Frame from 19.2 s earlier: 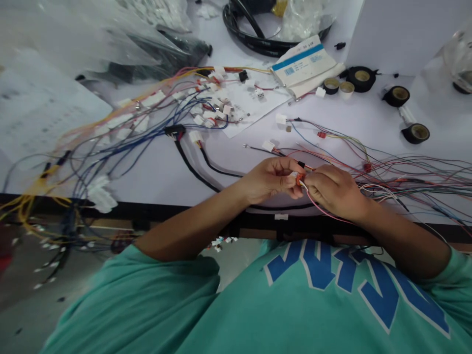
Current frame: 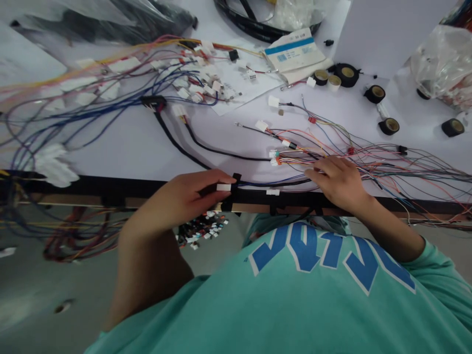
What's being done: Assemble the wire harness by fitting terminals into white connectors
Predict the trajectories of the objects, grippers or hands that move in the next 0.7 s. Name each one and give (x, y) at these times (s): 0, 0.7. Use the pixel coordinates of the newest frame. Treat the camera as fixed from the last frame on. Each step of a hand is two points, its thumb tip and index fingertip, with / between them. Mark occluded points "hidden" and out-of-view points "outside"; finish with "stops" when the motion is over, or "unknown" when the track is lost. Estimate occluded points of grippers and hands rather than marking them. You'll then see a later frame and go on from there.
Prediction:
white connector with dark blue wire: (224, 187) (241, 201)
left hand: (229, 188)/(234, 186) (245, 202)/(245, 204)
right hand: (315, 172)/(304, 174) (286, 194)/(283, 194)

